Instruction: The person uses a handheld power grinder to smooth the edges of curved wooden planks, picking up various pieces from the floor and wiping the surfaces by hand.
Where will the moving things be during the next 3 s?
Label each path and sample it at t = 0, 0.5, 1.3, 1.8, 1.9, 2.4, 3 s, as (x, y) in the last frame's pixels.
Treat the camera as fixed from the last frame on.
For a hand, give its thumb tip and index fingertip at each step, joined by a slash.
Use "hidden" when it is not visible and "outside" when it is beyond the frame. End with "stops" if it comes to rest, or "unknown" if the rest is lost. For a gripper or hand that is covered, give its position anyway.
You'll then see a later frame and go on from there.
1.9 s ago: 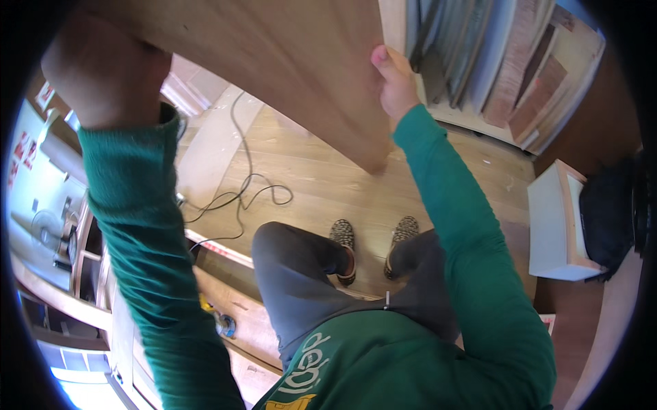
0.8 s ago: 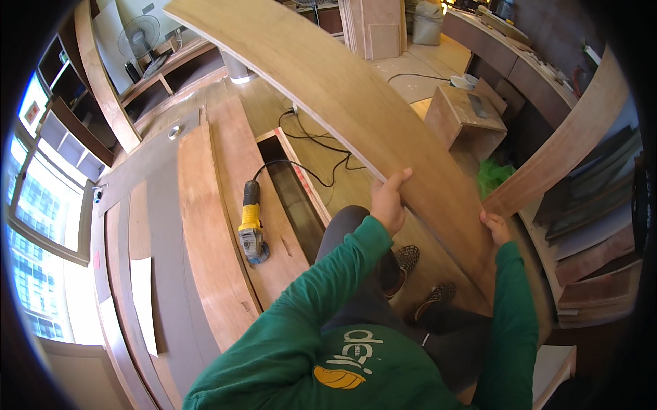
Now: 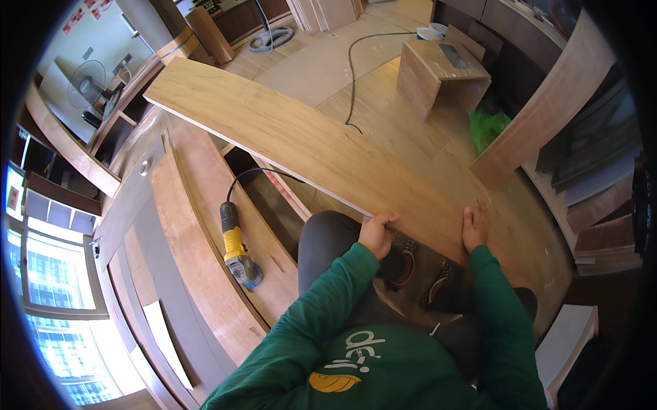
long plywood plank: (354, 169) (354, 175) (393, 199) (384, 195) (379, 192) (398, 200) (498, 158)
left hand: (395, 214)/(392, 205) (391, 216)/(388, 212) (381, 215)/(380, 208) (377, 215)/(378, 205) (376, 215)/(378, 204) (378, 206)/(379, 196) (461, 111)/(458, 102)
right hand: (467, 208)/(477, 199) (455, 224)/(468, 210) (430, 232)/(449, 215) (391, 220)/(404, 194) (389, 219)/(397, 192) (431, 214)/(441, 195) (516, 202)/(521, 177)

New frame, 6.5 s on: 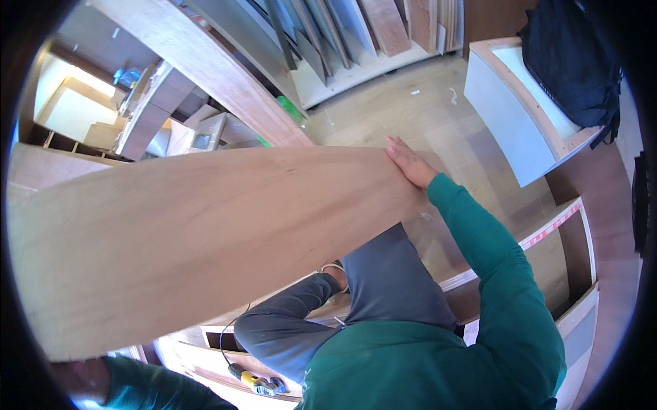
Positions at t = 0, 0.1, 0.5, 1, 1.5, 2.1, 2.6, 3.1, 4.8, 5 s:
long plywood plank: (226, 231) (209, 232) (117, 229) (194, 162) (211, 170) (220, 247) (206, 288) (217, 293) (247, 291) (253, 288)
yellow and black angle grinder: (250, 379) (250, 379) (250, 379) (250, 379) (250, 379) (250, 379) (250, 379) (250, 379) (157, 384) (152, 366)
right hand: (389, 149)/(388, 138) (377, 149)/(377, 133) (361, 125)/(356, 115) (429, 153)/(414, 158) (387, 116)/(385, 120) (381, 128)/(385, 128) (275, 264)/(290, 277) (272, 251)/(274, 255) (286, 255)/(291, 256) (288, 256)/(293, 257)

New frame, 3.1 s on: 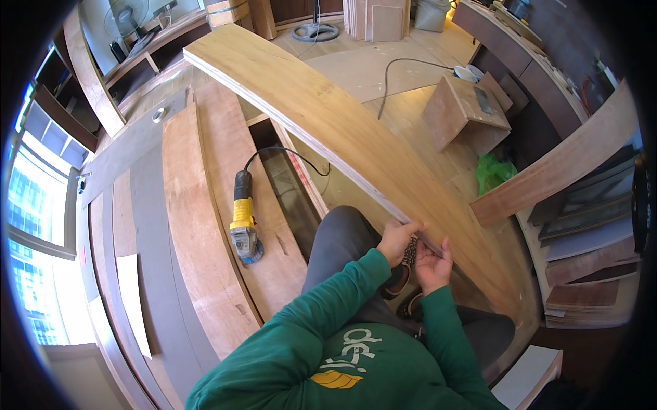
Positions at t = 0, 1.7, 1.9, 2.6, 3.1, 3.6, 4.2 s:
long plywood plank: (375, 159) (365, 184) (363, 187) (375, 215) (374, 220) (417, 231) (388, 227)
yellow and black angle grinder: (243, 215) (172, 62) (208, 51) (337, 94) (377, 117) (460, 227) (539, 213)
left hand: (423, 224)/(423, 216) (177, 42)/(172, 48) (219, 30)/(213, 36) (353, 76)/(338, 78) (396, 113)/(381, 99) (440, 209)/(454, 211) (351, 195)/(358, 184)
right hand: (450, 238)/(437, 232) (428, 237)/(421, 237) (420, 233)/(413, 234) (398, 239)/(392, 241) (405, 245)/(399, 251) (451, 236)/(460, 214) (528, 229)/(523, 211)

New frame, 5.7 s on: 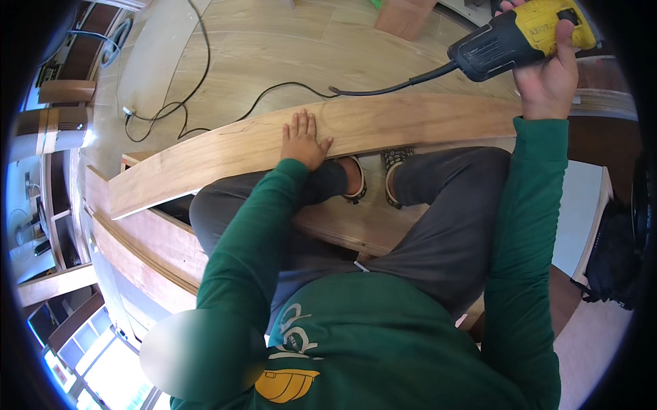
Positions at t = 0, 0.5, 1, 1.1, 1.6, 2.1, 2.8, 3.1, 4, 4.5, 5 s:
long plywood plank: (323, 129) (333, 130) (302, 127) stops
yellow and black angle grinder: (529, 36) (549, 62) (557, 82) (557, 84) (547, 81) (474, 56) (350, 101) (354, 102) (341, 101) (313, 108) (329, 103)
left hand: (330, 137)/(311, 113) (388, 131)/(374, 107) (412, 123)/(406, 100) (415, 124)/(410, 101) (422, 162)/(427, 139) (363, 194)/(356, 207) (393, 158)/(362, 134) (388, 156)/(361, 137) (382, 150)/(354, 135) (362, 145)/(335, 133) (370, 149)/(338, 132)
right hand: (584, 34)/(542, 3) (590, 59)/(564, 34) (594, 79)/(570, 54) (596, 80)/(570, 56) (587, 67)/(560, 46) (502, 22)/(465, 26) (344, 86)/(351, 86) (342, 84)/(354, 88) (330, 80)/(342, 92) (296, 104)/(306, 89) (316, 84)/(334, 79)

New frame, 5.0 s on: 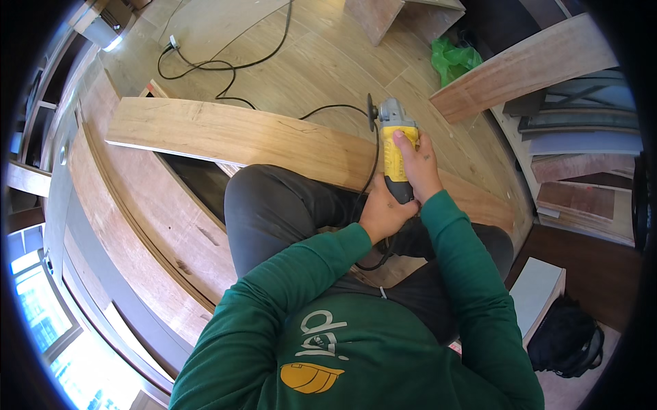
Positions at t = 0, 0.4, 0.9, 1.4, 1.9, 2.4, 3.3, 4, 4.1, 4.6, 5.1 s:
yellow and black angle grinder: (397, 152) (398, 151) (390, 149) (343, 148) (328, 145) (323, 145) (326, 143) (324, 144) (329, 144) (328, 144) (343, 148)
left hand: (418, 203)/(392, 177) (419, 203)/(392, 175) (357, 185)/(343, 163) (183, 180)/(160, 176) (184, 180)/(161, 177) unknown
right hand: (399, 132)/(404, 133) (405, 127)/(407, 133) (376, 148)/(378, 133) (331, 158)/(350, 138) (316, 156)/(335, 137) (310, 158)/(330, 138) (311, 155)/(333, 136) (311, 157)/(332, 138) (314, 158)/(336, 139) (316, 159)/(337, 139) (330, 156)/(346, 143)

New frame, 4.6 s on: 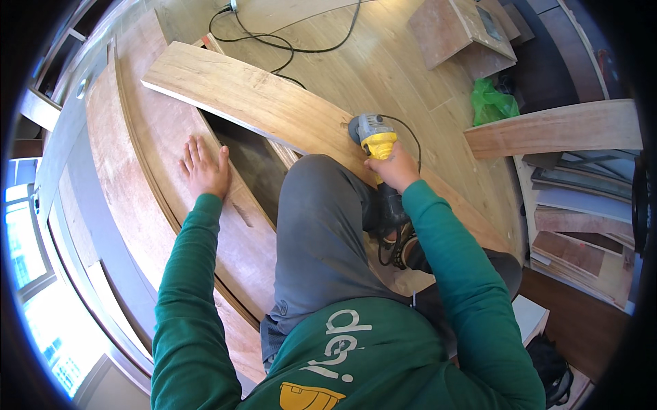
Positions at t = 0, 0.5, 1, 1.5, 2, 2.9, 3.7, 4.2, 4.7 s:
yellow and black angle grinder: (382, 153) (394, 159) (376, 150) (375, 149) (408, 174) (515, 227) (511, 229) (508, 227) (507, 219)
right hand: (369, 163)/(389, 149) (382, 164)/(396, 156) (364, 156)/(383, 148) (361, 156)/(380, 147) (396, 175)/(407, 169) (516, 222)/(511, 216) (514, 223)/(510, 215) (509, 220)/(505, 213) (509, 215)/(503, 210)

